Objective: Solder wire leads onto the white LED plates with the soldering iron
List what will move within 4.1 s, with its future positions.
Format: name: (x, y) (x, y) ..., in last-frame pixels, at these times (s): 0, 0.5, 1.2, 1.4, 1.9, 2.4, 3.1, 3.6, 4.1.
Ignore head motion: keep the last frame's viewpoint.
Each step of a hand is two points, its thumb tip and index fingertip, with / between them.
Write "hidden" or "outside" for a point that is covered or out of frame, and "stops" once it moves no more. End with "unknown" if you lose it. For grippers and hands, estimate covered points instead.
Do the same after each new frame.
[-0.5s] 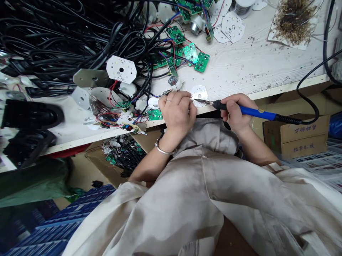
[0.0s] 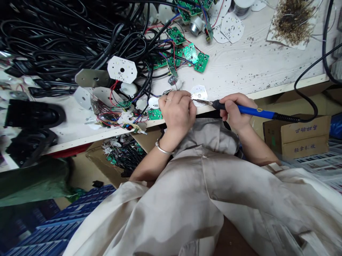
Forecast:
blue soldering iron: (238, 108) (240, 107) (236, 107) (238, 106) (240, 106) (237, 105) (246, 101) (272, 58) (239, 36)
left hand: (190, 101)/(192, 104) (191, 101)/(192, 104) (189, 100)/(191, 104) (190, 100)/(191, 104) (189, 100)/(191, 104) (190, 100)/(191, 103) (187, 101)/(187, 105) (73, 78)/(83, 85) (151, 82)/(151, 67)
right hand: (227, 99)/(220, 103) (231, 98)/(222, 101) (225, 97)/(218, 101) (227, 97)/(219, 101) (231, 96)/(223, 99) (227, 95)/(219, 100) (236, 95)/(234, 90) (263, 53)/(262, 42) (228, 51)/(227, 27)

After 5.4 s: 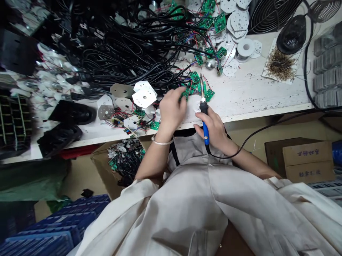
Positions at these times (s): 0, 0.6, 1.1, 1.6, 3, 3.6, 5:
blue soldering iron: (205, 119) (230, 104) (288, 85) (284, 85) (226, 118) (235, 118) (234, 118)
left hand: (181, 98)/(183, 88) (182, 102)/(188, 103) (190, 109)/(192, 108) (193, 108)/(194, 108) (193, 113)/(192, 116) stops
right hand: (197, 123)/(194, 114) (225, 102)/(226, 90) (287, 71)/(281, 68) (282, 70)/(278, 66) (220, 118)/(215, 107) (228, 110)/(218, 114) (227, 110)/(218, 113)

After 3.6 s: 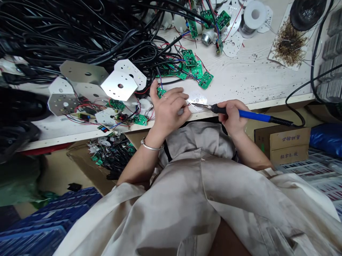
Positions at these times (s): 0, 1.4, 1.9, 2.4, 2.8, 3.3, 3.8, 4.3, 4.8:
blue soldering iron: (236, 112) (235, 112) (232, 112) (235, 110) (236, 110) (272, 105) (262, 102) (274, 100) (293, 96)
solder wire spool: (253, 18) (253, 18) (253, 18) (253, 18) (253, 18) (253, 18) (244, 25) (275, 55) (278, 85)
left hand: (187, 107)/(185, 110) (187, 106)/(185, 109) (186, 107)/(185, 109) (186, 107)/(185, 109) (186, 106)/(185, 110) (184, 107)/(184, 109) (246, 42)/(249, 13) (270, 69)/(279, 35) (255, 105)/(276, 68)
right hand: (230, 102)/(217, 107) (228, 103)/(216, 105) (222, 105)/(213, 106) (226, 102)/(216, 104) (230, 101)/(220, 101) (266, 98)/(272, 88) (262, 94)/(265, 84) (269, 91)/(274, 81) (257, 103)/(301, 84)

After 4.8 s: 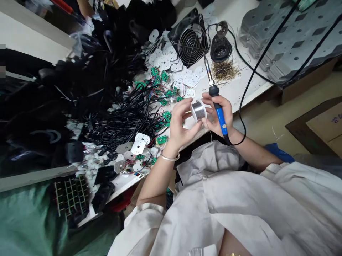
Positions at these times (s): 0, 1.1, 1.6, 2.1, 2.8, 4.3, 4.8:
blue soldering iron: (218, 107) (220, 86) (215, 87) (203, 106) (196, 94) hidden (255, 96)
solder wire spool: (198, 110) (205, 103) (200, 104) (197, 116) (194, 99) hidden (193, 70)
left hand: (203, 124)/(190, 105) (204, 113)/(208, 104) (204, 118)/(207, 121) (153, 130)/(157, 128) (185, 123)/(179, 115) (96, 181)/(99, 179) unknown
right hand: (202, 123)/(212, 102) (212, 109)/(218, 80) (205, 113)/(206, 83) (196, 132)/(198, 95) (187, 111)/(192, 81) unknown

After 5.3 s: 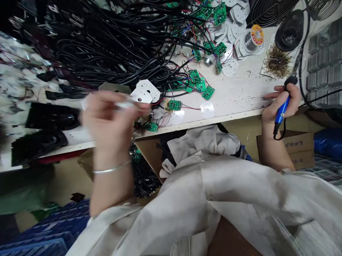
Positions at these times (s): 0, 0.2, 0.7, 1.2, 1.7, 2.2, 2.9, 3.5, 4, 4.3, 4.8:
blue soldering iron: (284, 103) (288, 103) (306, 95) (304, 92) (306, 92) (250, 115) (245, 118) (241, 119) (244, 118) (244, 116) (241, 116)
left hand: (151, 109)/(143, 106) (185, 117)/(187, 115) (188, 121)/(187, 118) (189, 119)/(195, 117) (189, 114)/(191, 113) (200, 110)/(200, 112) (197, 111)/(199, 112) stops
right hand: (287, 94)/(286, 85) (292, 92)/(288, 86) (316, 79)/(301, 84) (314, 77)/(297, 81) (316, 76)/(298, 81) (256, 104)/(240, 107) (240, 109)/(230, 112) (234, 113)/(226, 114) (238, 110)/(230, 111) (239, 109)/(230, 112) (234, 110)/(226, 112)

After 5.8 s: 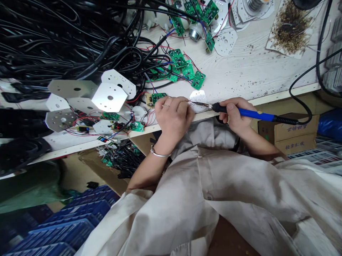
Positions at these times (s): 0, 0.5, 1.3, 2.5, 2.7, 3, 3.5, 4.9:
blue soldering iron: (237, 111) (244, 110) (254, 67) (238, 94) (295, 82) (302, 77) (300, 81) (240, 106)
right hand: (228, 104)/(220, 104) (241, 102)/(231, 101) (242, 64)/(244, 51) (228, 97)/(225, 83) (296, 73)/(288, 59) (312, 54)/(296, 52) (307, 62)/(290, 60) (233, 97)/(221, 101)

